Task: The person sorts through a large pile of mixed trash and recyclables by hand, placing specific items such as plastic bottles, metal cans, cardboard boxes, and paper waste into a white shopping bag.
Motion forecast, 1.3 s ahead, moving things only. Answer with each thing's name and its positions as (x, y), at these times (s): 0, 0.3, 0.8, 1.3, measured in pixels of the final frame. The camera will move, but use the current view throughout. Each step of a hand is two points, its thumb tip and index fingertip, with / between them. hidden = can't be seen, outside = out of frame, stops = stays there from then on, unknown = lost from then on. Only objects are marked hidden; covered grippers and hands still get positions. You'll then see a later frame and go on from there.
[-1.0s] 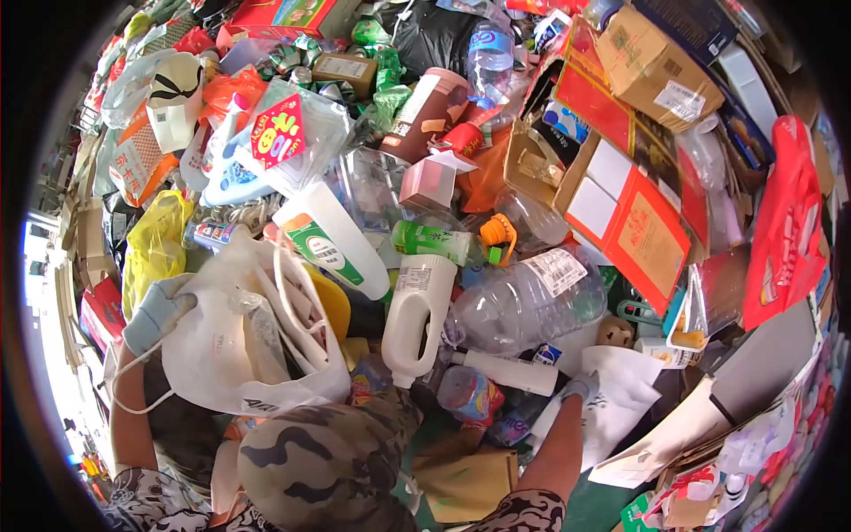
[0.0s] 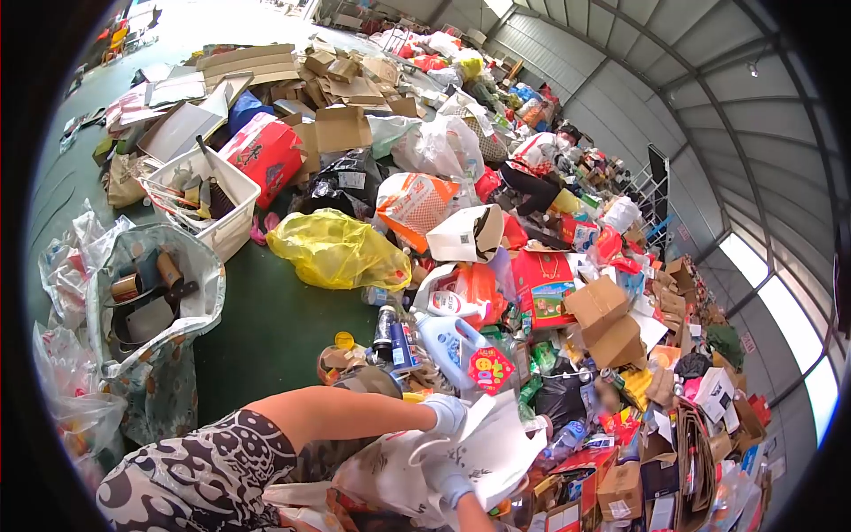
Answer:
white shopping bag with handles: (383, 479) (377, 477) (379, 478) (421, 481)
flat white printed paper bag: (489, 446) (476, 468) (462, 485) hidden
left hand: (450, 425)/(457, 419) (461, 440)/(468, 435) (458, 456)/(464, 452) (462, 446)/(466, 443)
right hand: (415, 470)/(423, 459) (388, 474)/(397, 462) (355, 475)/(359, 461) (490, 491)/(545, 463)

